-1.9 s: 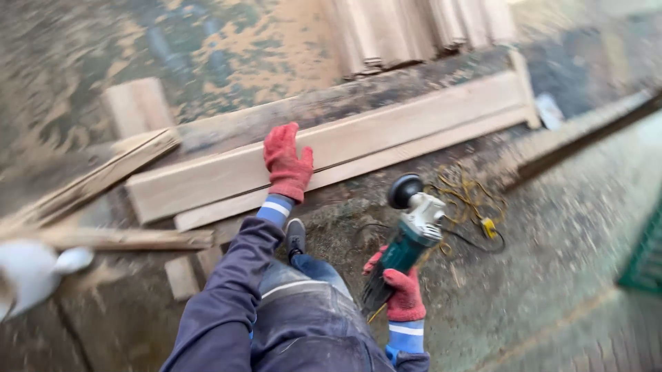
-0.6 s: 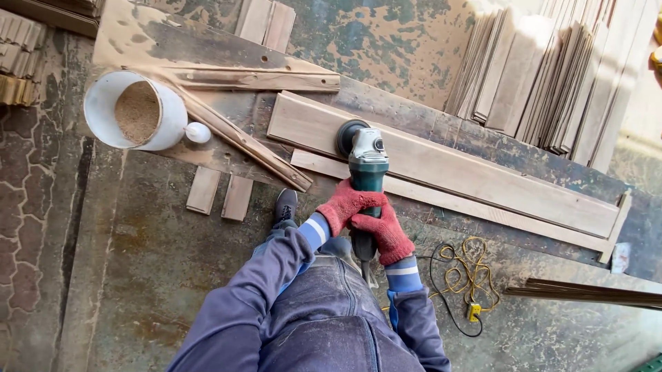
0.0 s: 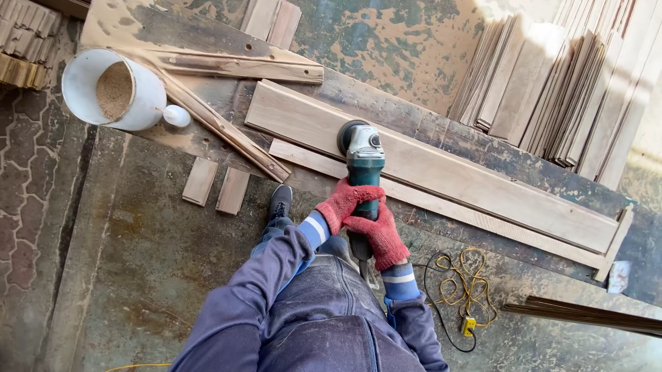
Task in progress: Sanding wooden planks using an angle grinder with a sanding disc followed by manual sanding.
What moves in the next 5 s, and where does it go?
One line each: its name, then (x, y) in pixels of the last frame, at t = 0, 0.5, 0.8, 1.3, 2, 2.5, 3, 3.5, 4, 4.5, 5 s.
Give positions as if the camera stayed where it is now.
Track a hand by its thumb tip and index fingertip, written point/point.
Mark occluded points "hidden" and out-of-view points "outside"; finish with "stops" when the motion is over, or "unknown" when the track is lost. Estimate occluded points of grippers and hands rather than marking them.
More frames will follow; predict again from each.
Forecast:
teal angle grinder with sanding disc: (364, 170) (440, 189) (420, 179) (415, 177) (415, 185) (456, 196) (386, 167) (414, 180) (416, 188) (458, 202) (406, 194)
left hand: (384, 191)/(372, 182) (455, 215)/(441, 199) (437, 203)/(424, 190) (430, 196)/(419, 186) (430, 205)/(417, 197) (464, 216)/(452, 204) (400, 186)/(391, 179) (426, 198)/(417, 189) (430, 208)/(419, 199) (463, 224)/(452, 211) (412, 218)/(415, 209)
right hand: (339, 220)/(355, 208) (409, 230)/(420, 221) (390, 226)/(403, 214) (385, 223)/(397, 210) (388, 232)/(399, 218) (421, 233)/(431, 223) (358, 218)/(371, 203) (382, 220)/(393, 212) (385, 230)/(395, 220) (421, 235)/(428, 230) (381, 247)/(390, 229)

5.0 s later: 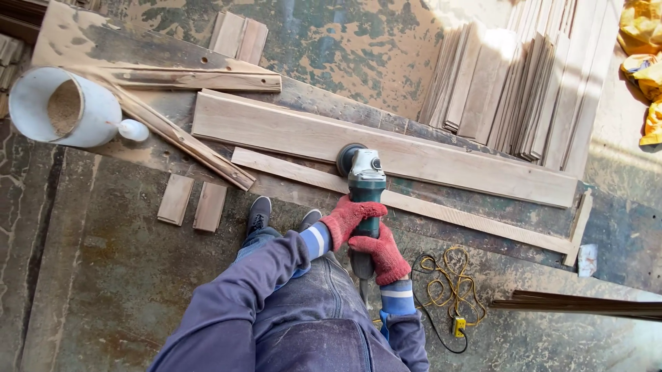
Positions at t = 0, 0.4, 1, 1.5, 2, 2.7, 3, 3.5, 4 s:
teal angle grinder with sanding disc: (365, 190) (363, 167) (388, 186) (378, 166) (376, 180) (403, 191) (377, 181) (384, 179) (327, 151)
long wide wooden plank: (386, 154) (386, 154) (385, 150) (369, 155) (383, 155) stops
left hand: (372, 212)/(376, 204) (382, 185)/(369, 178) (406, 209)/(395, 194) (395, 184)/(393, 175) (396, 197)/(388, 191) (416, 213)/(405, 202) (395, 201)/(384, 193) (405, 200)/(391, 192) (348, 168)/(340, 167)
right hand: (346, 245)/(356, 227) (344, 220)/(355, 201) (451, 163)/(465, 151) (434, 164)/(450, 152) (378, 234)/(375, 224) (367, 236)/(376, 228) (349, 234)/(358, 222) (356, 233)/(362, 221) (308, 214)/(317, 200)

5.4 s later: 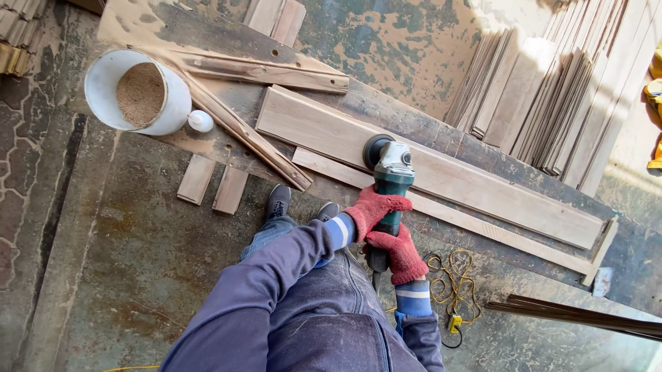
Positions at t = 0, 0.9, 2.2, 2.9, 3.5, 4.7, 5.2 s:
teal angle grinder with sanding disc: (392, 184) (361, 172) (394, 176) (359, 174) (442, 193) (472, 208) (461, 208)
left hand: (404, 206)/(399, 197) (382, 190)/(372, 185) (410, 197)/(397, 186) (382, 192)/(369, 183) (457, 211)/(441, 202) (489, 227)/(471, 215) (484, 224)/(464, 215)
right hand: (364, 240)/(371, 227) (345, 233)/(354, 217) (362, 228)/(371, 216) (341, 230)/(354, 213) (426, 241)/(430, 233) (449, 255)/(452, 246) (442, 258)/(445, 244)

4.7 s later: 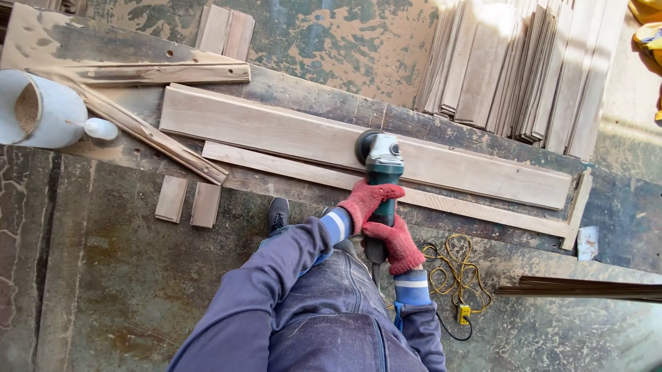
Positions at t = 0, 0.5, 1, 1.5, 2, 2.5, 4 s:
teal angle grinder with sanding disc: (383, 177) (368, 178) (410, 180) (363, 168) (416, 173) (422, 177) (383, 176)
left hand: (403, 194)/(390, 186) (390, 191)/(377, 186) (429, 197)/(414, 188) (381, 182)/(377, 177) (434, 188)/(420, 183) (438, 194)/(423, 185) (402, 190)/(390, 183)
right hand: (359, 230)/(369, 220) (352, 233)/(360, 219) (379, 229)/(387, 219) (350, 222)/(358, 210) (386, 220)/(392, 212) (390, 222)/(396, 213) (361, 227)/(369, 214)

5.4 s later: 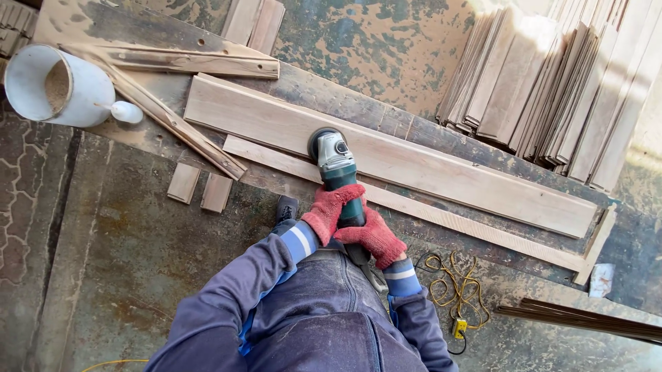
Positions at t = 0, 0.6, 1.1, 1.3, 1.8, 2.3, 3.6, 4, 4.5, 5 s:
teal angle grinder with sanding disc: (340, 179) (436, 203) (412, 203) (426, 206) (404, 205) (465, 278) (436, 254) (412, 226) (412, 208) (407, 201)
long wide wooden plank: (391, 160) (391, 160) (391, 160) (391, 160) (391, 160) (384, 152) (382, 156) (375, 158) stops
left hand: (368, 191)/(360, 184) (457, 227)/(441, 212) (435, 224)/(420, 212) (444, 226)/(430, 213) (429, 234)/(412, 212) (415, 141)/(407, 131) (192, 115)/(184, 103) (292, 151)/(267, 126) (423, 234)/(413, 215) (424, 227)/(412, 214)
right hand: (330, 238)/(341, 218) (400, 251)/(407, 240) (382, 254)/(389, 239) (391, 254)/(398, 240) (376, 257)/(385, 240) (424, 298)/(438, 271) (406, 289)/(412, 252) (382, 254)/(392, 235) (380, 242)/(396, 229) (379, 238)/(393, 225)

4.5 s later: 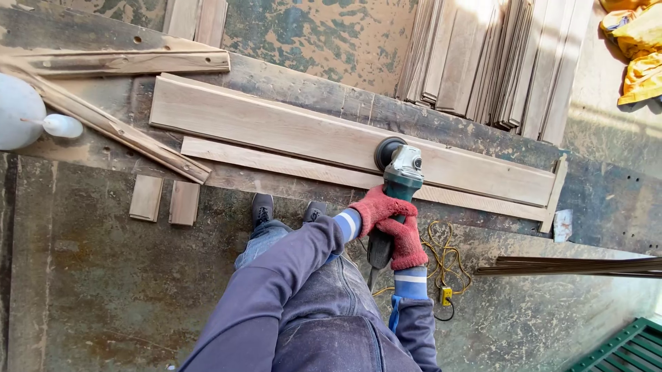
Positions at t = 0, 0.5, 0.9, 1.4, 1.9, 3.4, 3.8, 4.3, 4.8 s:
teal angle grinder with sanding disc: (400, 187) (396, 181) (371, 169) (379, 169) (377, 169) (375, 181) (390, 182) (395, 181) (422, 183)
long wide wooden plank: (356, 145) (356, 145) (356, 145) (356, 145) (356, 145) (356, 145) (356, 145) (356, 145) (350, 129)
left hand: (414, 211)/(401, 195) (415, 203)/(400, 194) (391, 188)/(378, 178) (398, 189)/(387, 180) (395, 188)/(383, 181) (386, 190)/(385, 193) (406, 201)/(396, 191) (408, 188)/(402, 195) (337, 112)/(327, 93)
right hand: (376, 224)/(388, 210) (374, 220)/(385, 206) (353, 211)/(361, 196) (359, 209)/(369, 194) (359, 212)/(366, 196) (357, 223)/(364, 204) (370, 222)/(376, 206) (377, 223)/(387, 203) (402, 214)/(410, 201)

